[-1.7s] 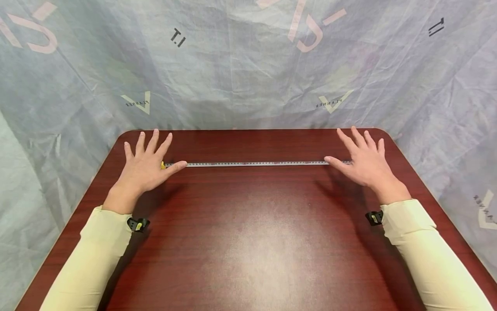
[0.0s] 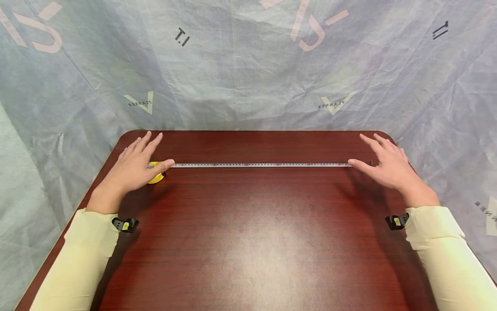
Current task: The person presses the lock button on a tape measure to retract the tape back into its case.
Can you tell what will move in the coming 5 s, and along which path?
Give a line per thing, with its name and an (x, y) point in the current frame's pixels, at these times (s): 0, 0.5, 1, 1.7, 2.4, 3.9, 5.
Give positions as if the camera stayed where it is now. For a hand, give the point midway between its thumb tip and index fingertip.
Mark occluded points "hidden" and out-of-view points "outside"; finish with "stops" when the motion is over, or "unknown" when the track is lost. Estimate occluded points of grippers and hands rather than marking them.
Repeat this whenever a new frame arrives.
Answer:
right hand: (358, 147) (364, 148) (368, 148) (371, 152) (366, 157) (364, 163) (369, 162)

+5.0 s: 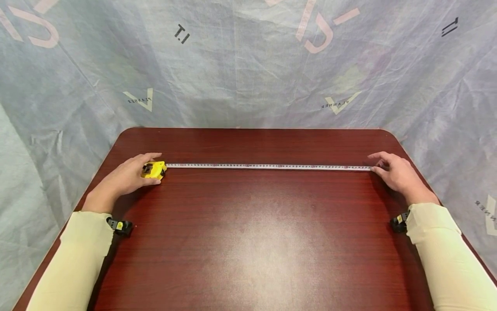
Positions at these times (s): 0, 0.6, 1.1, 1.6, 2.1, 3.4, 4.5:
yellow tape measure: (154, 170) (149, 167) (145, 163) (143, 161) (141, 157) stops
left hand: (160, 168) (156, 165) (153, 163) (150, 160) (149, 157) (147, 154) (149, 162)
right hand: (371, 163) (375, 158) (379, 155) (382, 154) (386, 152) (389, 151) (390, 151)

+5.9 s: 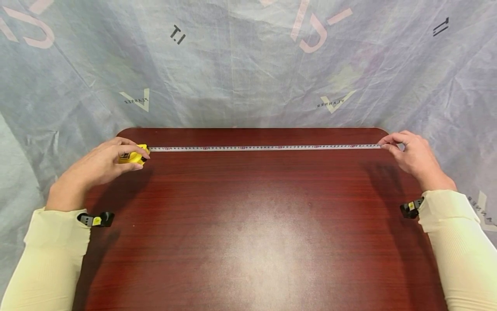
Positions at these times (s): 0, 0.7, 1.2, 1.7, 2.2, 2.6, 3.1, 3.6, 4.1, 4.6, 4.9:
left hand: (144, 165) (144, 166) (144, 168) (146, 164) (144, 154) (144, 156) stops
right hand: (384, 145) (384, 145) (383, 146) (383, 146) (383, 146) (383, 146) (382, 146) (380, 147) (378, 147) (376, 147) (374, 146)

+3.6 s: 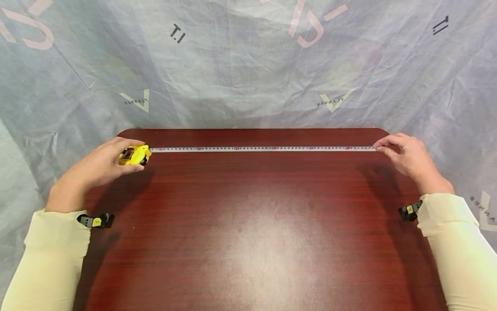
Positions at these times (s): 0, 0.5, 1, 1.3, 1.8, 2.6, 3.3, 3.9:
right hand: (379, 148) (378, 148) (376, 148) (373, 147) (371, 148) (368, 147) stops

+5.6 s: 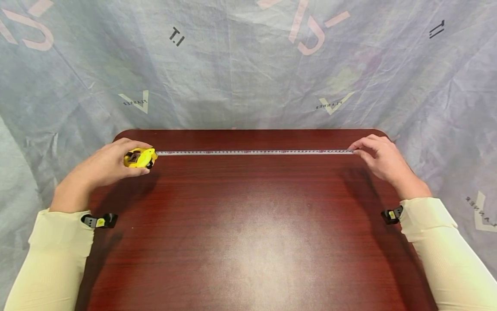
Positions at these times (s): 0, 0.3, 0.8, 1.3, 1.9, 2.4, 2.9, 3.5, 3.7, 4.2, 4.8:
yellow tape measure: (141, 158) (142, 159) (144, 159) (145, 159) (146, 160) (147, 159) (149, 159) (150, 160) (151, 160) (155, 161) (157, 162)
left hand: (149, 161) (151, 161) (151, 162) (153, 162) (155, 162) (156, 162) (158, 162) (160, 162) (161, 162) (165, 163) (167, 165)
right hand: (354, 152) (354, 153) (353, 153) (350, 153) (347, 154) (343, 153) (341, 153) (339, 153) (338, 153) (336, 154) (333, 154)

